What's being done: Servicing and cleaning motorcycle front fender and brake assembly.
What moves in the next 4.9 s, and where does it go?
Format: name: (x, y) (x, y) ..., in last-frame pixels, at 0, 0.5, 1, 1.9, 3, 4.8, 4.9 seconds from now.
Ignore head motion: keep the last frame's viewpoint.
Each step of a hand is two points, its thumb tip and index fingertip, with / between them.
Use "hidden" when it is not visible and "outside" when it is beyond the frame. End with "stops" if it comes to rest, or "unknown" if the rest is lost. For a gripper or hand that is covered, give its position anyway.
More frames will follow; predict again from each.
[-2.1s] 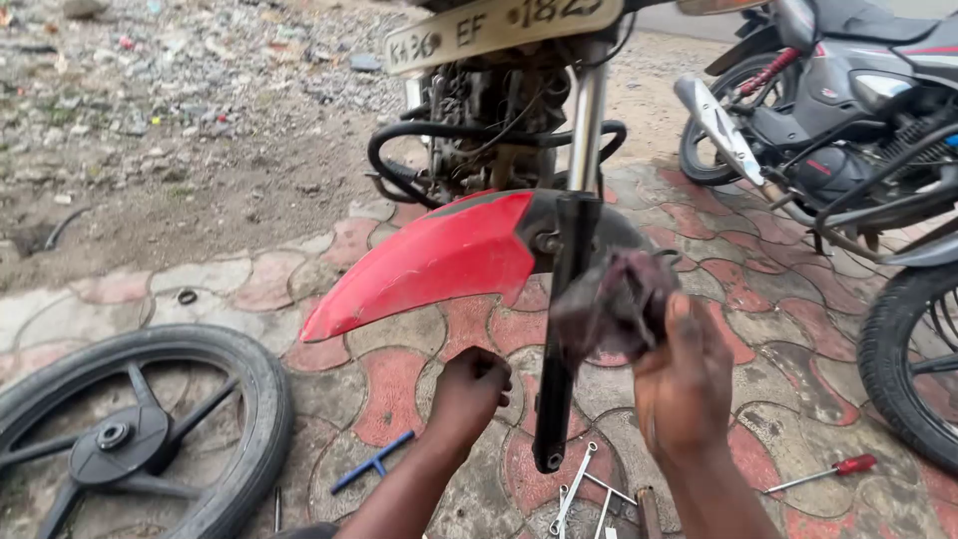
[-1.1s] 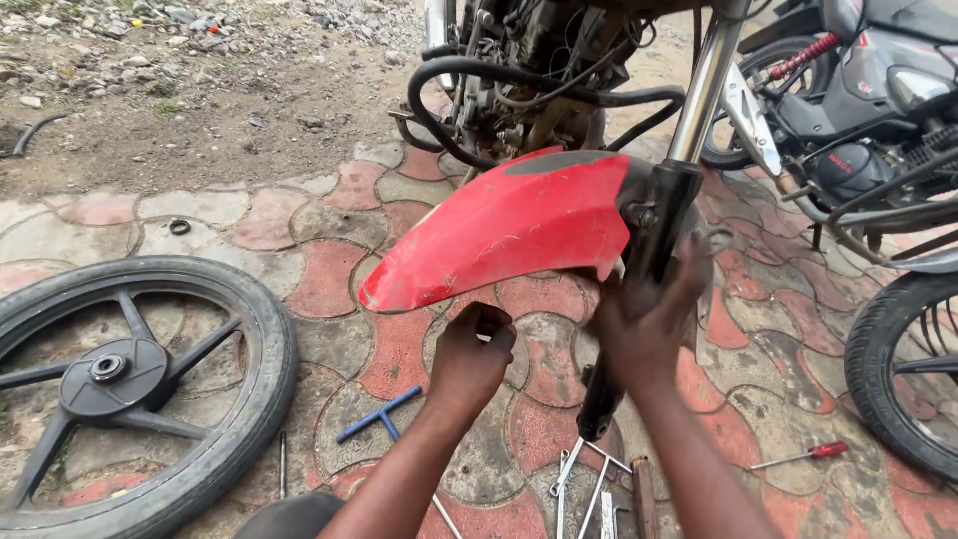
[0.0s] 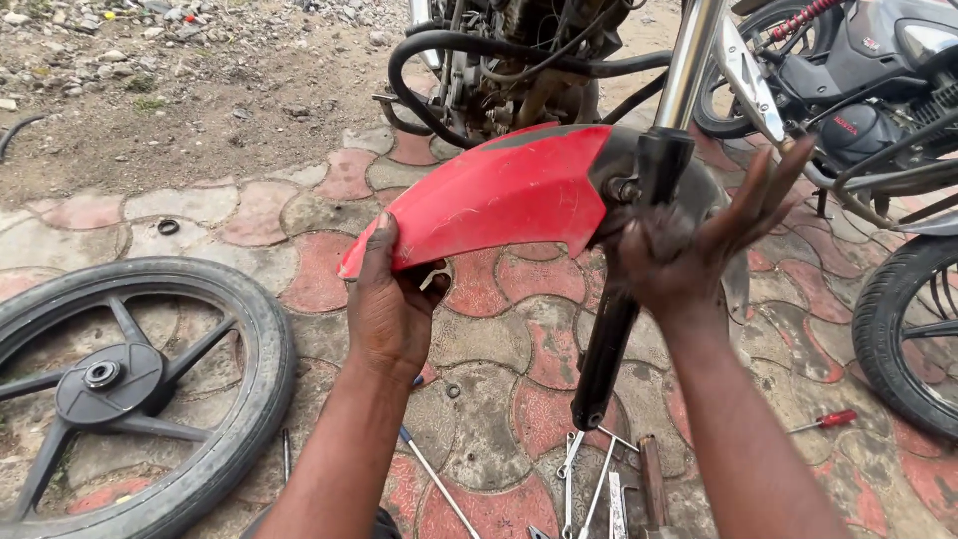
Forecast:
dirty dark cleaning rag: (651, 237) (570, 403) (679, 126) (636, 126) (659, 482) (688, 364) (688, 361)
black front fork leg: (626, 292) (614, 279) (607, 291) (628, 285) (608, 266) (628, 289) (628, 289)
left hand: (383, 221)/(404, 227) (427, 242)/(471, 252) (616, 406)/(595, 367) (620, 404)/(587, 370) (627, 398)/(592, 361) (631, 415)/(603, 367) (633, 415)/(604, 366)
right hand: (634, 215)/(766, 162) (595, 398)/(614, 355) (612, 199)/(621, 142) (620, 112)/(635, 108) unknown

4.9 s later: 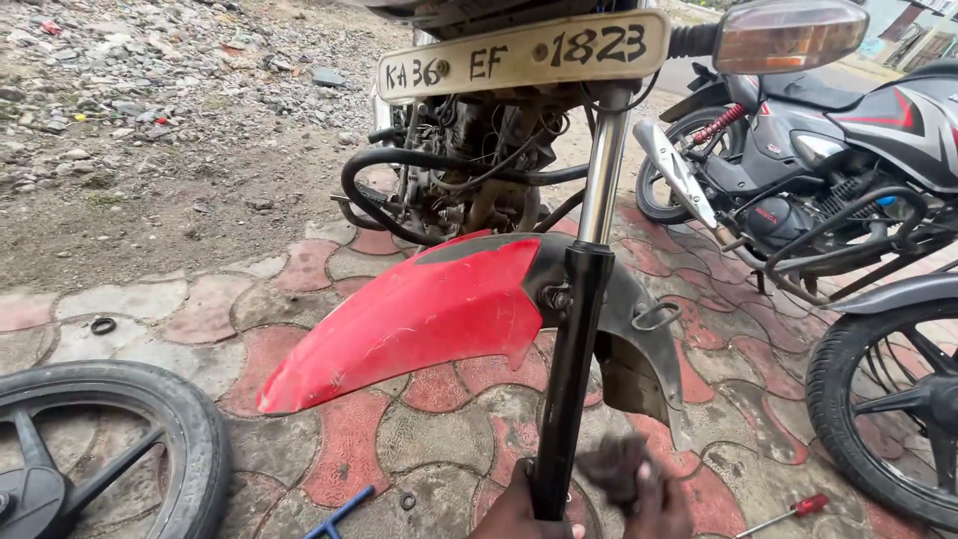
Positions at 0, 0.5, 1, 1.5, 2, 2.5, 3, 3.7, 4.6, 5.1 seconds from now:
dirty dark cleaning rag: (617, 469) (545, 293) (499, 351) (500, 350) (511, 273) (589, 265) (550, 166) (602, 258) (332, 352) (452, 328)
black front fork leg: (570, 382) (569, 383) (561, 375) (555, 389) (557, 381) (567, 377) (575, 373) (564, 404) (560, 393) (560, 393)
right hand: (654, 448)/(657, 429) (565, 319)/(557, 275) (565, 313)/(571, 296) (561, 324)/(567, 308) (553, 246)/(567, 232) (662, 239)/(656, 226) (568, 98)/(576, 85) (573, 281)/(592, 230) (271, 468)/(266, 397) (390, 381)/(429, 314)

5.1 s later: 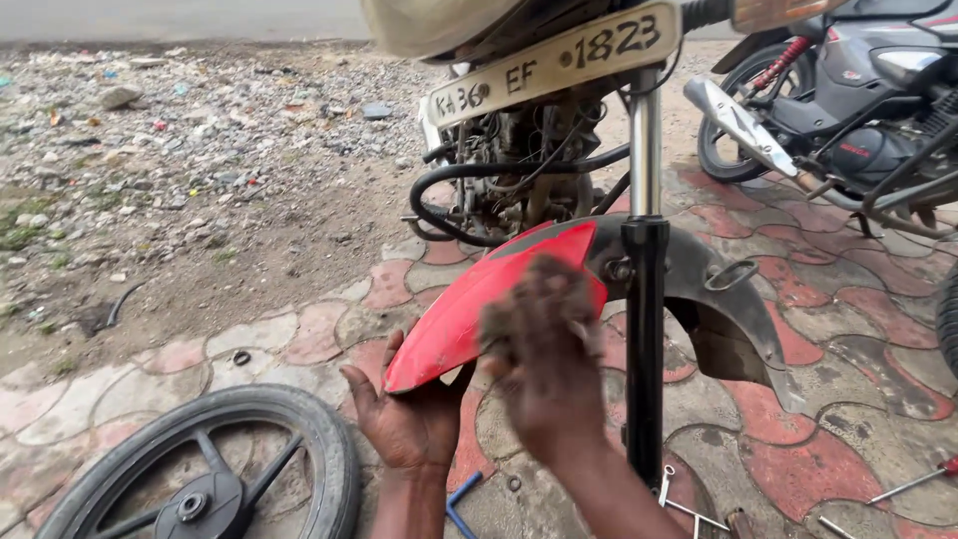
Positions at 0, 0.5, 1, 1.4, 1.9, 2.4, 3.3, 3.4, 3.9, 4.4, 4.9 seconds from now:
dirty dark cleaning rag: (536, 307) (506, 228) (396, 332) (789, 358) (740, 268) (710, 284) (633, 336) (645, 327) (621, 291) (562, 351) (596, 308)
red and black front fender: (569, 273) (544, 289) (552, 277) (569, 271) stops
left hand: (338, 373)/(403, 332) (340, 410)/(384, 356) (329, 417)/(364, 405) (383, 340)/(428, 317) (394, 344)/(430, 316) (383, 345)/(411, 331) (386, 339)/(411, 333) (390, 341)/(413, 335) (388, 340)/(411, 334) (383, 338)/(415, 324) (387, 340)/(417, 328)
right hand: (490, 361)/(513, 301) (491, 252)/(480, 245) (336, 410)/(362, 401) (822, 323)/(821, 311) (697, 293)/(689, 266) (697, 266)/(701, 248) (632, 345)/(632, 333) (634, 326)/(643, 312) (600, 321)/(611, 303) (586, 331)/(584, 322) (618, 298)/(625, 284)

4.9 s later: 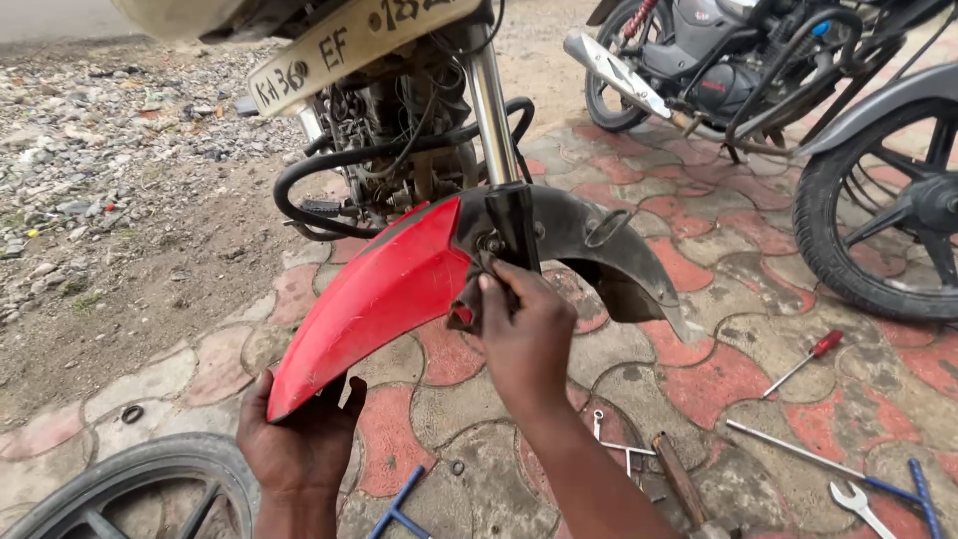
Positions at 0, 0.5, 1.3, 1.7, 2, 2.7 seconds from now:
dirty dark cleaning rag: (472, 296) (459, 383) (552, 253) (659, 274) (632, 288) (644, 247)
right hand: (490, 281)/(496, 265) (471, 354)/(467, 343) (561, 268)/(563, 243) (654, 272)/(653, 256) (631, 298)/(639, 264) (592, 285)/(637, 245)

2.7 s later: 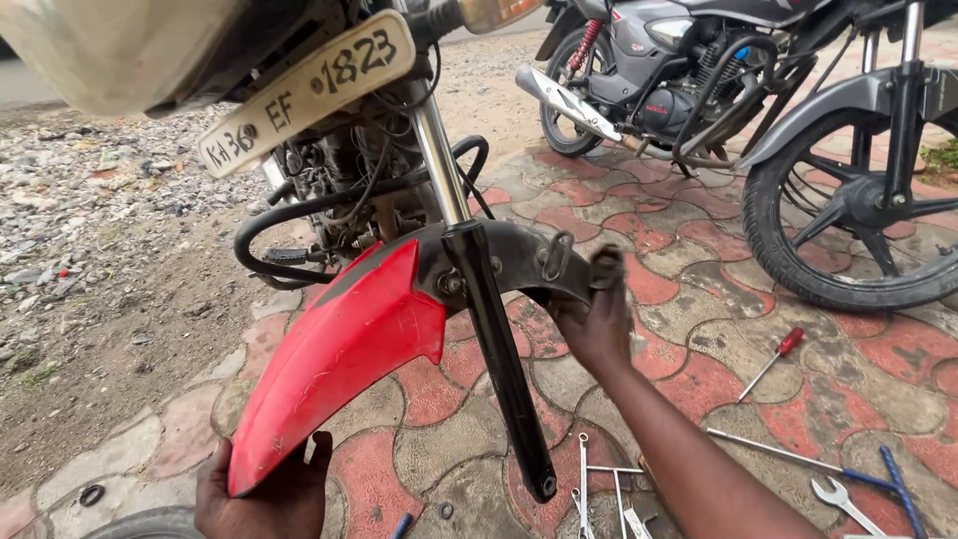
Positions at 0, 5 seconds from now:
dirty dark cleaning rag: (605, 269) (305, 427)
left hand: (216, 444)/(259, 403) (406, 392)/(276, 366)

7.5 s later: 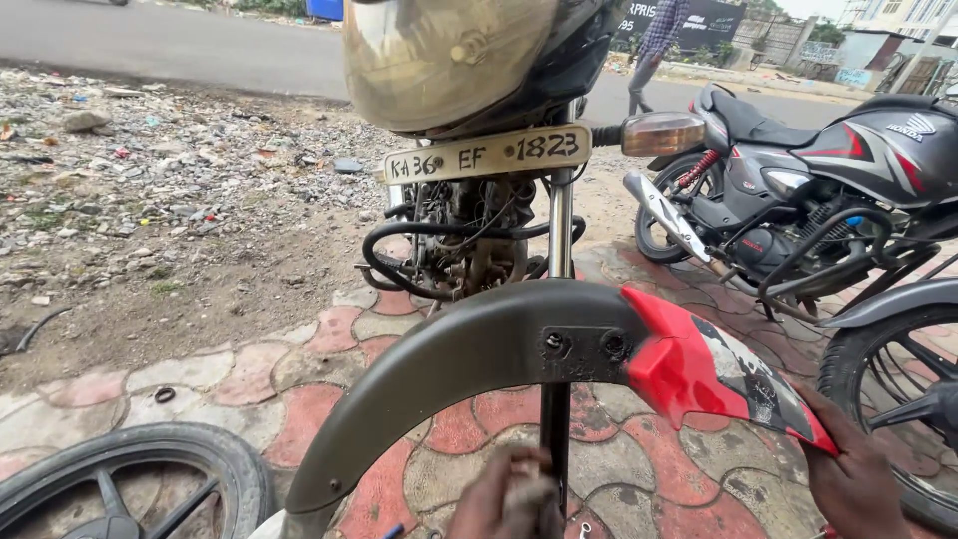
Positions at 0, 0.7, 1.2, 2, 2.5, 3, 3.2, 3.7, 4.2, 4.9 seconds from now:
dirty dark cleaning rag: (527, 497) (500, 495) (462, 354) (501, 391) (542, 516) (591, 533) hidden hidden hidden hidden
red and black front fender: (576, 332) (525, 335) (465, 327) (449, 343) (474, 346) (485, 340) (484, 339) (478, 329) (474, 331) (465, 331)
left hand: (526, 473)/(535, 433) (465, 427)/(492, 362) (388, 377)/(455, 354) (408, 381)/(456, 370) (415, 370)/(444, 355) (464, 344)/(469, 337) (450, 349)/(462, 339) (440, 354)/(447, 355) (443, 338)/(457, 347) (425, 346)/(449, 343)
right hand: (792, 429)/(794, 384) (556, 513)/(543, 475) (502, 344)/(497, 292) (518, 354)/(507, 338) (579, 506)/(567, 487) outside/(587, 525) (538, 392)/(534, 362) (514, 349)/(508, 326) (508, 383)/(520, 335) (486, 366)/(506, 324)

